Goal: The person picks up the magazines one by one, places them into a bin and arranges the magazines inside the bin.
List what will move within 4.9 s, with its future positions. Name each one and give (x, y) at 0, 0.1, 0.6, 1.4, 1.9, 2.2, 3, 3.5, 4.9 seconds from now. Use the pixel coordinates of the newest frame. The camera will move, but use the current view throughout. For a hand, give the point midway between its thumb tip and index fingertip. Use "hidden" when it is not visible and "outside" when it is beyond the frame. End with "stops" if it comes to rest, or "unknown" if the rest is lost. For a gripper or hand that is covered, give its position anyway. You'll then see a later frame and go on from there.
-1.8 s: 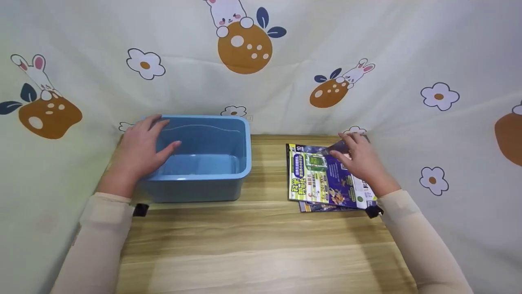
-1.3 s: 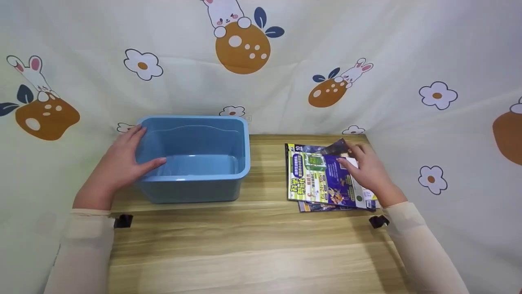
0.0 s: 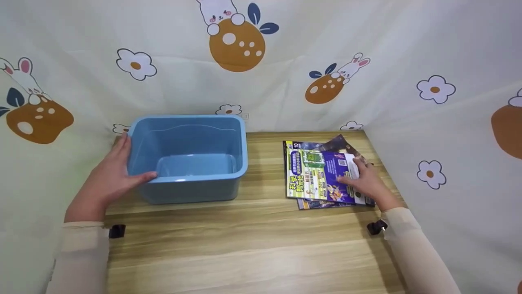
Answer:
purple and yellow-green magazine: (327, 176) (327, 177) (327, 176) (326, 173) (325, 171) (322, 164) (309, 143) (296, 132) (230, 130)
right hand: (343, 169) (343, 172) (341, 173) (346, 165) (346, 163) (345, 158) (335, 137) (326, 125) (259, 115)

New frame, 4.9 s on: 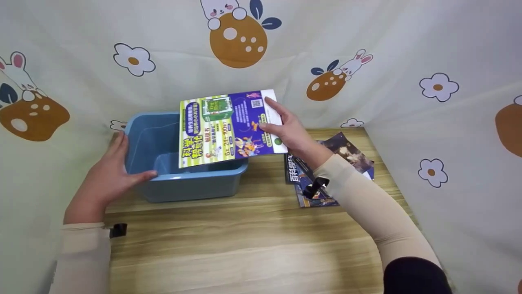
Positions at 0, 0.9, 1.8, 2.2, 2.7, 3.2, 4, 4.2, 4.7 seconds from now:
purple and yellow-green magazine: (231, 127) (206, 131) (188, 138) (185, 138) (182, 144) stops
dark magazine with gold lettering: (343, 154) (343, 154) (343, 154) (343, 154) (343, 154) (343, 154) (343, 154) (343, 154) (332, 161)
right hand: (260, 113) (231, 115) (211, 121) (208, 123) (209, 124) (221, 123) (293, 151) (309, 153) (339, 149)

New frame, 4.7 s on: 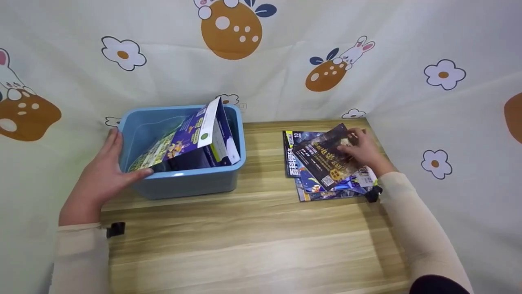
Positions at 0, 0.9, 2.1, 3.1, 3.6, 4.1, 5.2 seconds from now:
dark magazine with gold lettering: (331, 156) (331, 156) (332, 159) (322, 145) (314, 127) (298, 108) (240, 100)
right hand: (340, 142) (345, 144) (344, 144) (343, 137) (341, 120) (330, 103) (280, 91)

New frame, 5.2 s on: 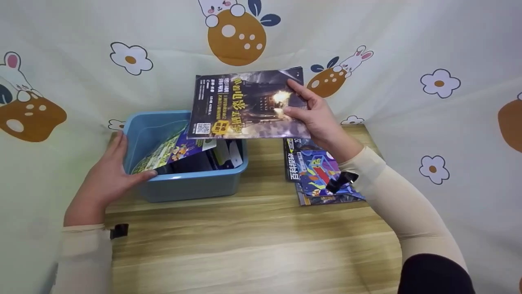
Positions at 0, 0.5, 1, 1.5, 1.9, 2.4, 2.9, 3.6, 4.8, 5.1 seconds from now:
dark magazine with gold lettering: (248, 105) (232, 115) (222, 125) (209, 134) (205, 138) (202, 140) (199, 141) (194, 150) stops
right hand: (282, 97) (261, 105) (247, 113) (234, 121) (226, 124) (221, 127) (217, 131) (213, 130) (288, 145) (302, 149)

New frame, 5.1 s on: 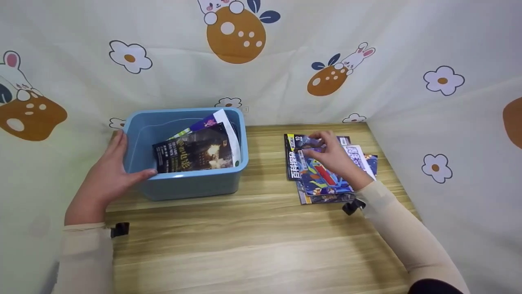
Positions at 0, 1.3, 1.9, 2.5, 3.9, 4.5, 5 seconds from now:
colorful blue cartoon magazine: (332, 172) (335, 169) (335, 169) (338, 170) (326, 155) (323, 146) (323, 142)
right hand: (302, 148) (353, 163) (352, 163) (355, 162) (349, 149) (350, 140) (350, 135)

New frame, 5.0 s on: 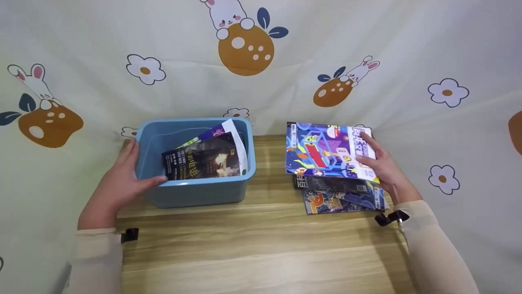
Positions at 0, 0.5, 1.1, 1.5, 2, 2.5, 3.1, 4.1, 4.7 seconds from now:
colorful blue cartoon magazine: (330, 150) (324, 145) (309, 137) (293, 136) (265, 135) (240, 136) (211, 142) (194, 147) (197, 153)
right hand: (356, 145) (351, 140) (337, 131) (323, 130) (295, 127) (268, 126) (238, 130) (220, 132) (215, 128)

